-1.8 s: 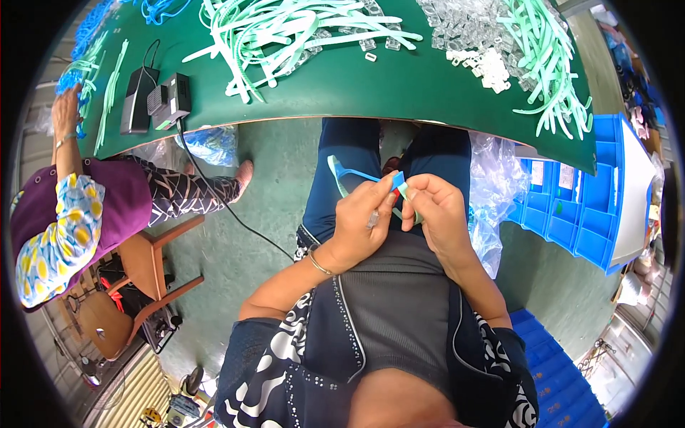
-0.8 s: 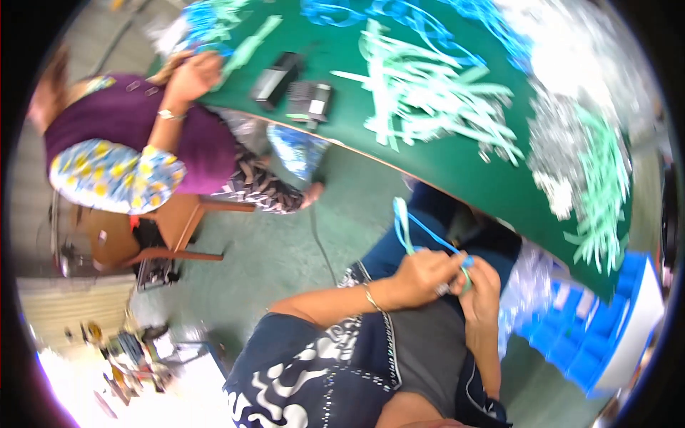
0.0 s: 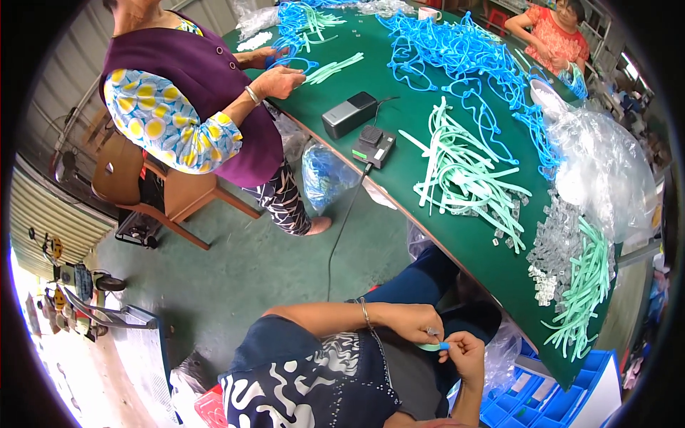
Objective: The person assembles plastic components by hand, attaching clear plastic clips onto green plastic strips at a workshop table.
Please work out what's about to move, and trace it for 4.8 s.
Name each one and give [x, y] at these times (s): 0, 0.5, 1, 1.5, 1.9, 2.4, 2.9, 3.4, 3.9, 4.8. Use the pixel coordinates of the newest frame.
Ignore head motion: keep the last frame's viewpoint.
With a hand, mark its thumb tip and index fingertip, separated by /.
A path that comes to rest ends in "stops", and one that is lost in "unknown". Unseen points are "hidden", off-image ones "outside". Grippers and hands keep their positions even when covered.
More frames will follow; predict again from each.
blue goggle frame: [442, 347] [444, 338] [430, 350] [449, 315] [445, 306] [465, 329] [457, 326] [461, 322] [468, 324] [449, 333]
green strap with clip: hidden hidden hidden hidden hidden [456, 313] [449, 309] [443, 306] hidden hidden
green plastic strap: [429, 347] [480, 322] [473, 314] [493, 319] [494, 312] [493, 316] [482, 322] [481, 314] [481, 311] [464, 316]
clear plastic clip: [431, 332] [442, 319] [439, 326] [472, 251] [487, 240] [469, 272] [460, 289] [459, 277] [468, 305] [464, 306]
small white plastic loop: hidden hidden hidden [498, 241] [498, 249] [494, 295] [484, 313] hidden hidden hidden
left hand: [434, 345]/[437, 344] [451, 336]/[448, 335] [446, 341]/[442, 340] [482, 258]/[492, 249] [495, 246]/[496, 241] [486, 293]/[486, 292] [480, 306]/[476, 308] [469, 292]/[474, 291] [468, 296]/[468, 307] [463, 294]/[461, 308]
right hand: [448, 343]/[446, 341] [479, 322]/[469, 326] [471, 320]/[466, 321] [498, 316]/[495, 314] [493, 314]/[493, 312] [493, 315]/[494, 317] [474, 314]/[486, 309] [479, 320]/[489, 314] [483, 321]/[486, 313] [464, 320]/[461, 312]

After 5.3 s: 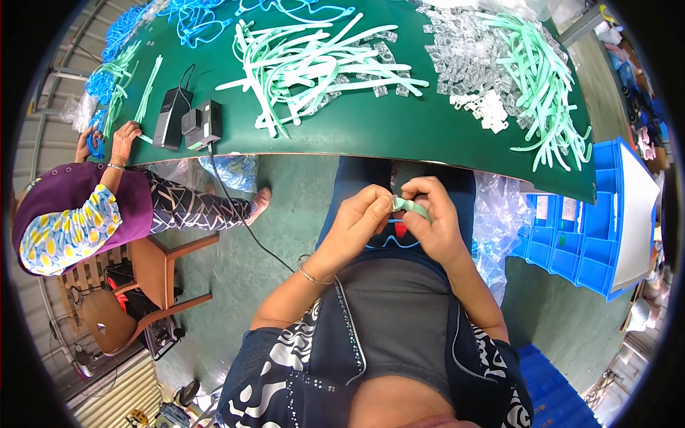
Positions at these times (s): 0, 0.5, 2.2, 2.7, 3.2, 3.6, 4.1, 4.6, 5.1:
blue goggle frame: [392, 238] [396, 235] [405, 184] [402, 198] [382, 212] [233, 216] [293, 238] [334, 251] [307, 236]
green strap with clip: hidden hidden [413, 197] [394, 201] [375, 205] [182, 254] [226, 269] [258, 279] [278, 260]
green plastic strap: [413, 208] [400, 214] [398, 219] [403, 212] [358, 222] [216, 306] [275, 290] [285, 293] [277, 313]
clear plastic clip: [394, 202] [384, 215] [377, 222] [386, 214] [343, 249] [196, 303] [246, 284] [257, 286] [253, 297]
blue goggle frame: hidden hidden hidden hidden [310, 7] [320, 10] [360, 10] [370, 105] [412, 184]
left hand: [388, 198]/[392, 207] [387, 208]/[392, 211] [400, 229]/[396, 213] [387, 214]/[390, 219] [321, 234]/[357, 248] [258, 351]/[283, 384] [402, 159]/[411, 141] [391, 156]/[397, 142] [433, 236]/[440, 223]
right hand: [407, 210]/[403, 202] [407, 213]/[405, 213] [411, 214]/[414, 215] [400, 221]/[404, 202] [400, 153]/[399, 144] [365, 22]/[350, 5] [388, 26]/[389, 22] [462, 75]/[461, 69] [495, 28]/[486, 23]

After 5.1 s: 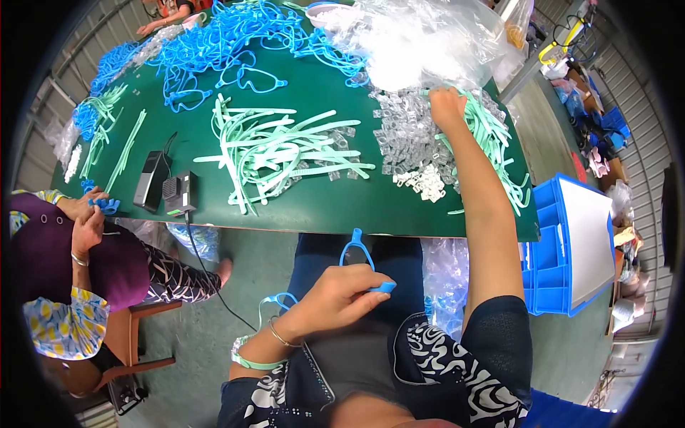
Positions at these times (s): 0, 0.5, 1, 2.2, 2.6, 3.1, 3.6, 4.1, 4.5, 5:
blue goggle frame: [280, 301] [272, 299] [286, 299] [292, 311] [286, 310] [279, 306] [291, 307] [293, 301] [321, 299] [318, 275]
green strap with clip: [257, 321] [254, 316] [267, 315] [271, 321] [271, 323] [273, 320] [275, 317] hidden hidden hidden
green plastic strap: [259, 365] [258, 360] [266, 361] [268, 363] [262, 363] [260, 365] [272, 360] [275, 352] [296, 296] [279, 289]
clear plastic clip: [238, 352] [234, 348] [246, 347] [249, 349] [243, 350] [239, 354] [255, 345] [255, 336] [268, 285] [257, 272]
blue goggle frame: [362, 259] [353, 254] [360, 249] [340, 262] [333, 263] [373, 302] [400, 289] [407, 294] [402, 271] [411, 250]
green plastic strap: hidden [471, 127] [376, 274] [384, 297] [378, 287] [362, 314] [410, 266] [419, 246] [427, 251] [425, 251]
left hand: [384, 295]/[389, 284] [355, 250]/[369, 240] [361, 254]/[371, 238] [364, 281]/[374, 251] [362, 279]/[369, 261] [364, 307]/[370, 303] [390, 288]/[392, 290] [401, 287]/[398, 291] [420, 180]/[429, 166] [392, 165]/[402, 150]
right hand: [439, 101]/[432, 97] [470, 125]/[468, 112] [381, 259]/[377, 251] [377, 267]/[371, 267] [375, 273]/[370, 270] [383, 299]/[380, 297] [423, 252]/[409, 254] [422, 243]/[420, 244] [431, 252]/[427, 252] [428, 247]/[423, 250]

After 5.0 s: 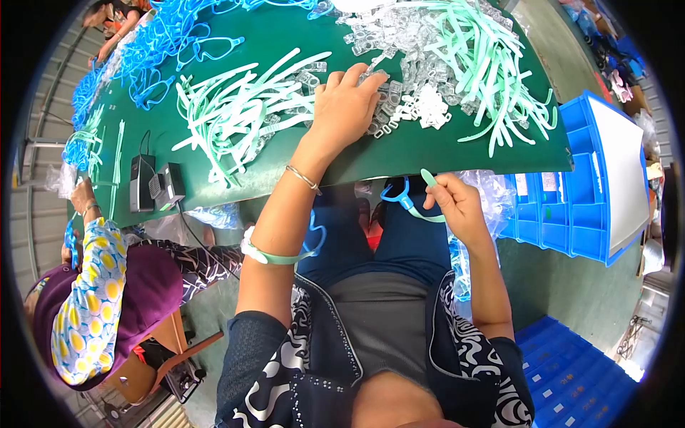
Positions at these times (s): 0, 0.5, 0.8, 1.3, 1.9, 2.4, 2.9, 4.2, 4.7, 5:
blue goggle frame: [314, 235] [306, 268] [308, 267] [282, 247] [275, 246] [266, 249] [275, 250] [266, 280] stops
green plastic strap: [274, 258] [268, 288] [272, 291] [274, 314] [267, 312] [276, 295] [267, 320] [255, 333] stops
clear plastic clip: [248, 245] [245, 272] [249, 274] [252, 298] [246, 295] [253, 276] [246, 304] [243, 320] stops
blue goggle frame: [400, 198] [384, 228] [385, 218] [392, 222] [380, 222] [395, 203] [386, 214] hidden hidden [380, 231]
green plastic strap: [431, 193] [429, 193] [423, 190] [409, 187] [409, 203] [413, 172] [414, 177] [381, 226] [377, 235] [371, 232]
small white plastic loop: hidden hidden hidden [397, 176] [399, 194] hidden hidden hidden hidden hidden
clear plastic clip: hidden hidden hidden hidden [372, 135] [378, 153] [384, 173] [362, 228] [356, 238] [355, 236]
left hand: [376, 96]/[384, 77] [379, 144]/[381, 133] [377, 142]/[380, 138] [388, 177]/[388, 177] [392, 192]/[392, 195] [383, 138]/[375, 135] [371, 170]/[376, 169] [365, 221]/[370, 222] [354, 228]/[359, 235] [364, 232]/[373, 237]
right hand: [435, 187]/[430, 190] [430, 192]/[425, 195] [425, 194]/[421, 196] [414, 194]/[411, 194] [389, 200]/[396, 186] [410, 180]/[416, 167] [419, 191]/[420, 177] [377, 229]/[379, 216] [373, 236]/[375, 227] [369, 234]/[370, 220]

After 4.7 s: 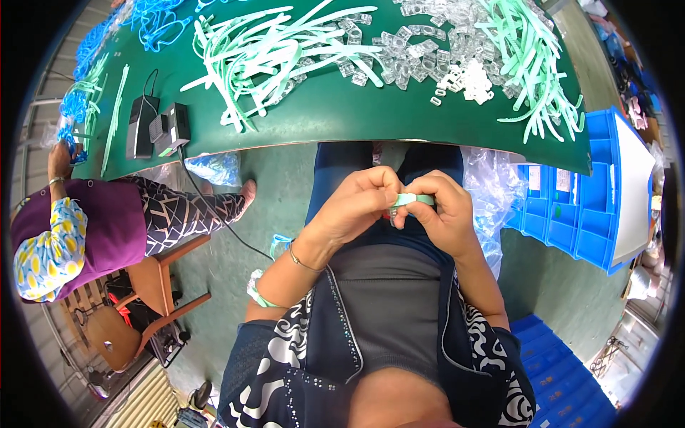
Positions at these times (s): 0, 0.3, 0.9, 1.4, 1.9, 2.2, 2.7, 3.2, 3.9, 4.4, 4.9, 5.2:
blue goggle frame: [281, 242] [276, 241] [282, 243] [278, 244] [273, 246] [272, 247] [270, 249] [256, 252] [266, 256] [263, 259] [269, 258] [270, 262]
green plastic strap: [263, 302] [257, 301] [259, 301] [258, 307] [255, 309] [254, 308] [255, 306] [250, 308] [257, 313] [259, 315] [262, 313] [259, 319]
clear plastic clip: [253, 287] [246, 288] [251, 287] [248, 293] [245, 296] [245, 295] [245, 292] [238, 297] [244, 301] [245, 303] [250, 301] [249, 308]
blue goggle frame: hidden [418, 197] [399, 171] [402, 212] [392, 210] [393, 195] [391, 211] [409, 193] [379, 194] [366, 169] [369, 171] [353, 169]
green plastic strap: [414, 200] [408, 196] [401, 195] [411, 190] [408, 199] [408, 193] [410, 191] [358, 171] [359, 218] [346, 197] [365, 197] [351, 188]
clear plastic clip: [395, 200] [394, 198] [391, 193] [390, 190] [387, 197] [386, 192] [381, 185] [310, 175] hidden hidden hidden hidden
clear plastic clip: hidden hidden hidden hidden hidden hidden [362, 178] [294, 157] [340, 177] [320, 163] [324, 164] [312, 174]
green plastic strap: hidden hidden hidden hidden hidden hidden hidden hidden hidden [361, 71] [359, 115] [338, 100]
left hand: [393, 189]/[395, 198] [401, 195]/[407, 202] [412, 199]/[407, 184] [396, 195]/[400, 184] [383, 193]/[392, 197] [378, 186]/[386, 189] [371, 178]/[376, 179] [298, 161]/[298, 155] [359, 173]/[376, 169] [342, 159]/[356, 147] [343, 157]/[357, 146] [332, 162]/[342, 152]
right hand: [407, 202]/[411, 191] [404, 198]/[409, 183] [414, 185]/[420, 186] [428, 188]/[425, 189] [400, 204]/[406, 186] [400, 200]/[408, 181] [397, 196]/[404, 181] [395, 191]/[398, 183] [378, 61]/[385, 57] [415, 69]/[408, 61] [399, 132]/[395, 111] [350, 104]/[356, 102]

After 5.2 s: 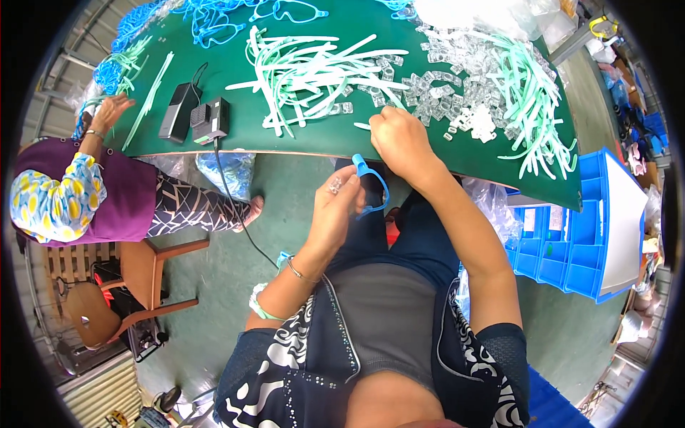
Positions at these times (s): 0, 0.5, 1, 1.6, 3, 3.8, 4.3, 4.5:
blue goggle frame: [284, 259] [292, 257] [301, 258] [307, 258] [319, 247] [343, 221] [365, 243] hidden
green strap with clip: hidden hidden [284, 270] [293, 272] hidden [318, 226] hidden hidden
green plastic strap: [262, 312] [265, 305] [272, 302] [278, 299] [284, 289] [298, 268] [328, 257] [332, 261]
clear plastic clip: [255, 300] [259, 291] [267, 288] [275, 284] [281, 274] [293, 247] [310, 232] [317, 239]
blue goggle frame: [372, 186] [379, 183] [385, 194] [391, 202] [441, 235] [447, 219] [433, 205] [450, 190]
green plastic strap: [369, 202] [350, 182] [357, 190] [363, 197] [410, 202] hidden hidden hidden
clear plastic clip: [335, 186] [360, 203] [380, 220] [391, 230] [416, 231] [434, 192] [441, 139] [437, 153]
green plastic strap: [366, 126] [396, 187] [409, 208] [420, 222] [459, 214] [488, 188] [477, 180] [470, 184]
small white plastic loop: [447, 136] [447, 136] [447, 136] [447, 136] [447, 136] [447, 136] [454, 147] [457, 164]
left hand: [356, 177]/[364, 170] [382, 194]/[385, 177] [398, 210]/[402, 189] [405, 219]/[412, 198] [433, 235]/[431, 237] [450, 194]/[454, 189] [452, 145]/[447, 143] [454, 164]/[451, 164]
right hand: [376, 131]/[381, 130] [404, 189]/[402, 192] [414, 205]/[409, 208] [423, 211]/[417, 214] [452, 216]/[437, 216] [484, 189]/[480, 187] [481, 182]/[477, 182] [470, 187]/[470, 186]

